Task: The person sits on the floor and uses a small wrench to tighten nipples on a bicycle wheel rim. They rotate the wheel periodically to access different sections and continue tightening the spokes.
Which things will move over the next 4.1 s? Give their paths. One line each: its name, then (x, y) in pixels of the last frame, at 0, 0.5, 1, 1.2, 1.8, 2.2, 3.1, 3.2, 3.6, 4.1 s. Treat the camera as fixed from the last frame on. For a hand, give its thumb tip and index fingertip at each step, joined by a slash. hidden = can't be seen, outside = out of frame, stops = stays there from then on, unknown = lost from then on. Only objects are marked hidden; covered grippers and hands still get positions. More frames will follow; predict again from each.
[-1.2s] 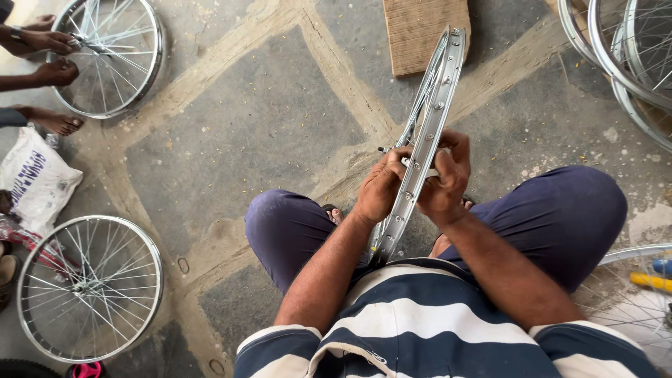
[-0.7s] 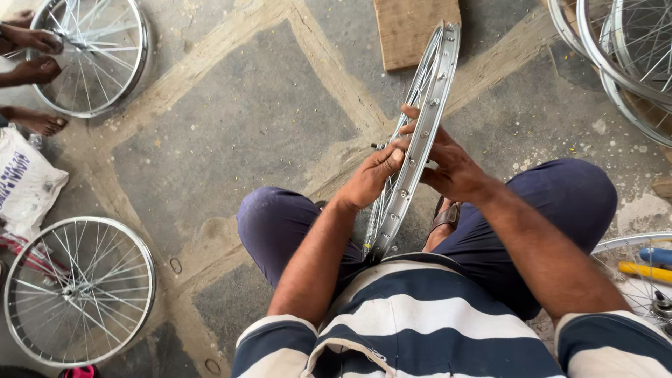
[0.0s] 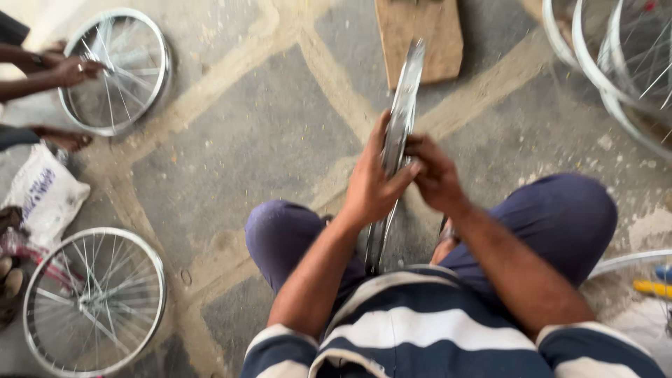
small metal spoke wrench: (407, 161) (405, 161) (403, 161) (397, 160) (395, 156) (398, 161) (406, 164) (407, 164) (410, 165) (412, 169)
left hand: (415, 169)/(381, 114) (402, 175)/(367, 129) (403, 173)/(366, 131) (402, 173)/(366, 132) (404, 176)/(366, 134) (405, 181)/(370, 139) (414, 188)/(374, 139) (393, 183)/(375, 143) (395, 173)/(405, 154) (390, 158)/(409, 147)
right hand: (404, 169)/(398, 153) (386, 148)/(372, 136) (381, 168)/(383, 157) (393, 155)/(384, 155) (397, 148)/(380, 143) (395, 155)/(377, 144) (395, 174)/(372, 152) (376, 171)/(376, 146) (398, 181)/(396, 159) (385, 167)/(396, 150)

